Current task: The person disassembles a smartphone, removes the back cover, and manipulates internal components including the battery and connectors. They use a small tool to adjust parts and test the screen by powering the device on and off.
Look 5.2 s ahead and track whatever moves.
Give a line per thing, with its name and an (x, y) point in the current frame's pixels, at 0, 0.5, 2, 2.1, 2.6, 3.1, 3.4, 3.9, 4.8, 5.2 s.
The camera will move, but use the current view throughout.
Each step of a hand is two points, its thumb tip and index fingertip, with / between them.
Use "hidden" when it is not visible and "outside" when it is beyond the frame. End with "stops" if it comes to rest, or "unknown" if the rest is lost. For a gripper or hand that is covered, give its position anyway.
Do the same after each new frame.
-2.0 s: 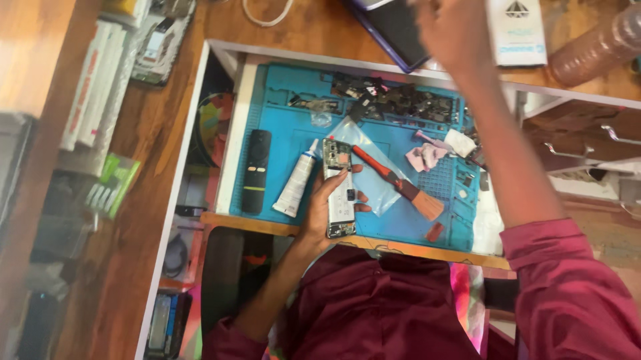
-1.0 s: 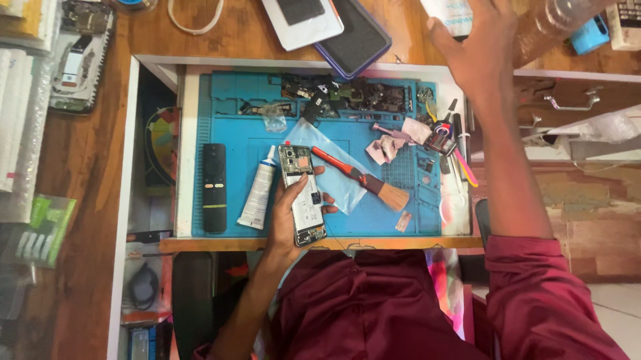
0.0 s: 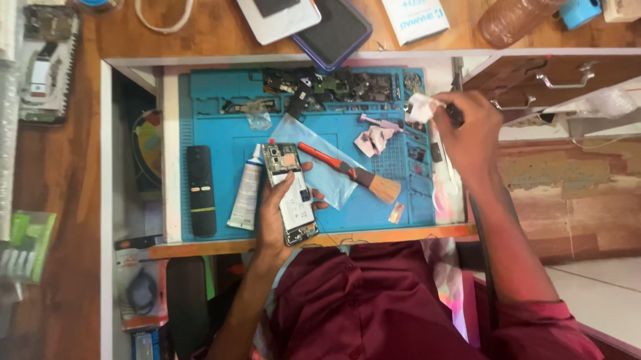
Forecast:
opened Vivo smartphone with exposed battery: (290, 194) (286, 195) (257, 201) (252, 199) (260, 203) (290, 212) (296, 214) (300, 210) stops
flat rectangular razor blade: (397, 212) (397, 212) (405, 217) (405, 216) (412, 203) (327, 197) (321, 204) stops
left hand: (286, 177)/(294, 158) (281, 179)/(291, 160) (254, 203)/(266, 159) (237, 196)/(258, 158) (253, 204)/(267, 153) (307, 220)/(303, 162) (314, 217)/(311, 167) (316, 212)/(312, 165) (317, 205)/(313, 169) (318, 203)/(312, 170)
right hand: (434, 107)/(436, 99) (425, 115)/(427, 103) (411, 221)/(414, 204) (413, 222)/(415, 207) (425, 207)/(432, 196) (348, 195)/(341, 178) (343, 202)/(336, 186) (344, 204)/(340, 190) (341, 207)/(333, 197) (334, 211)/(330, 201)

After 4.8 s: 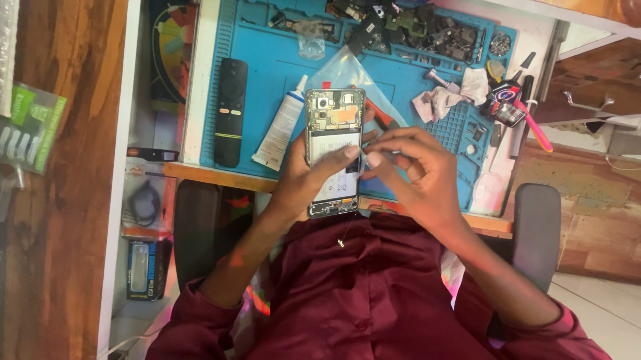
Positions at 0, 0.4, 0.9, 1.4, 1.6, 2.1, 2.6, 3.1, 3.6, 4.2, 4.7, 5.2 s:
opened Vivo smartphone with exposed battery: (334, 152) (333, 153) (331, 152) (332, 153) (334, 154) (337, 154) (332, 150) (265, 122) (239, 106) (253, 109) stops
flat rectangular razor blade: (366, 149) (363, 149) (363, 147) (358, 150) (359, 150) (359, 154) (356, 154) (401, 101) hidden hidden hidden (400, 100)
left hand: (353, 150)/(356, 109) (352, 148)/(353, 110) (351, 150)/(350, 115) (350, 147)/(332, 105) (350, 148)/(331, 104) (352, 153)/(317, 99) (355, 153)/(311, 89) (292, 117)/(236, 70) (264, 95)/(203, 58) (278, 101)/(227, 62) (280, 104)/(223, 59) (280, 105)/(226, 61)
right hand: (376, 160)/(370, 147) (367, 163)/(364, 150) (372, 157)/(371, 149) (364, 161)/(363, 148) (363, 163)/(362, 152) (363, 161)/(364, 151) (362, 160)/(363, 149) (393, 97)/(391, 85) (299, 16)/(291, 8) (293, 23)/(279, 9) (315, 9)/outside (290, 20)/(287, 15)

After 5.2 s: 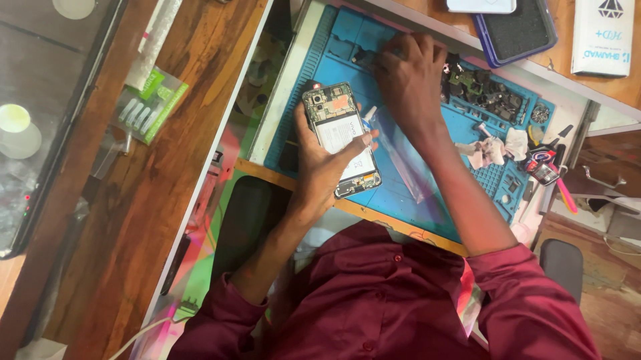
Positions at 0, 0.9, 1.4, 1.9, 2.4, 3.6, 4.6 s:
opened Vivo smartphone with exposed battery: (342, 140) (343, 139) (355, 145) (373, 159) (375, 156) (385, 161) (384, 159)
small thin metal pry tool: hidden hidden (419, 115) (412, 167) (414, 170) (416, 177) (418, 183)
left hand: (367, 139)/(325, 93) (371, 140)/(328, 92) (381, 155)/(346, 93) (394, 180)/(365, 100) (396, 178)/(362, 100) (409, 187)/(377, 100) (408, 185)/(372, 100)
right hand: (380, 70)/(378, 65) (390, 49)/(396, 42) (431, 119)/(427, 110) (425, 179)/(425, 164) (425, 181)/(428, 165) (427, 186)/(425, 171) (429, 191)/(429, 177)

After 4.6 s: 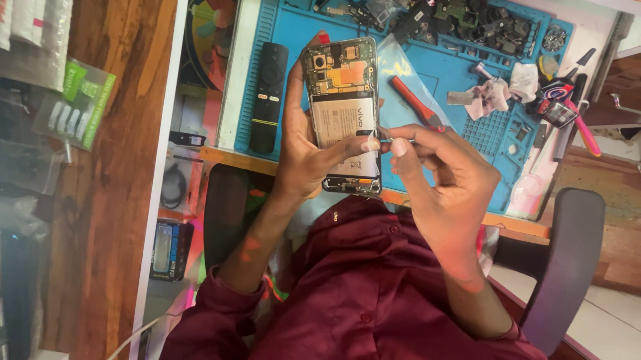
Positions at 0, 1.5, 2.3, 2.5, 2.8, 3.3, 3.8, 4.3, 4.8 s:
opened Vivo smartphone with exposed battery: (344, 116) (349, 121) (372, 131) (366, 131) (352, 121) (340, 113) stops
small thin metal pry tool: (386, 139) (395, 141) (410, 135) (412, 136) (392, 146) (393, 139) (391, 143) (392, 157) (393, 138)
left hand: (373, 143)/(321, 45) (375, 148)/(322, 48) (388, 159)/(347, 58) (384, 154)/(345, 53) (380, 142)/(330, 48) (382, 150)/(286, 49) (376, 140)/(284, 48) (370, 136)/(291, 48) (364, 131)/(348, 68)
right hand: (399, 147)/(398, 130) (410, 148)/(407, 137) (422, 142)/(418, 130) (424, 142)/(419, 130) (412, 157)/(407, 144) (406, 154)/(403, 138) (400, 157)/(404, 138) (399, 163)/(405, 151) (400, 156)/(403, 141)

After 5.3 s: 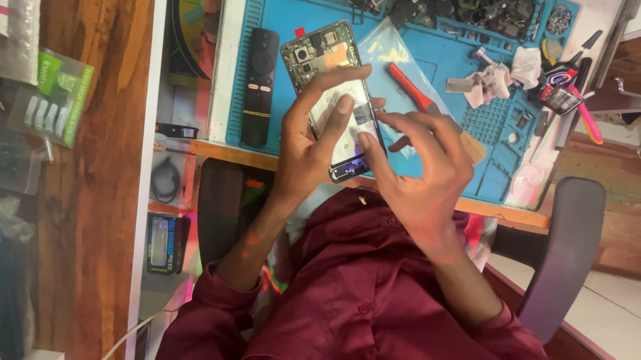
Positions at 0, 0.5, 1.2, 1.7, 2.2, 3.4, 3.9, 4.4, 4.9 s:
opened Vivo smartphone with exposed battery: (334, 102) (332, 101) (309, 105) (308, 106) (311, 106) stops
small thin metal pry tool: (379, 113) (381, 113) (366, 140) (360, 133) (357, 122) (351, 122) stops
left hand: (349, 104)/(360, 80) (349, 101)/(335, 52) (356, 114)/(328, 67) (356, 110)/(326, 67) (350, 102)/(332, 66) (345, 100)/(332, 73) (346, 100)/(334, 73) (346, 105)/(345, 84) (343, 104)/(341, 86)
right hand: (371, 135)/(386, 118) (388, 111)/(399, 110) (377, 147)/(387, 128) (366, 145)/(371, 138) (364, 142)/(370, 136) (360, 141)/(362, 132) (358, 144)/(359, 131) (358, 158)/(356, 132) (357, 156)/(352, 133)

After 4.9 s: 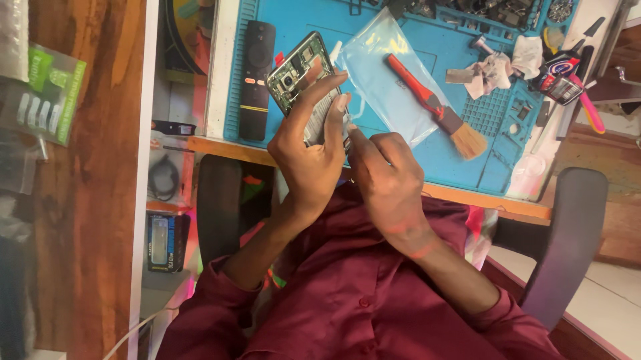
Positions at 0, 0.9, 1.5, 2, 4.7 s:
opened Vivo smartphone with exposed battery: (312, 101) (310, 100) (310, 103) (316, 104) (340, 105)
left hand: (341, 98)/(338, 79) (334, 94)/(329, 77) (342, 93)/(333, 68) (346, 95)/(336, 79) (362, 123)/(315, 41)
right hand: (356, 151)/(351, 128) (359, 153)/(355, 131) (401, 132)/(380, 120) (363, 117)/(367, 111) unknown

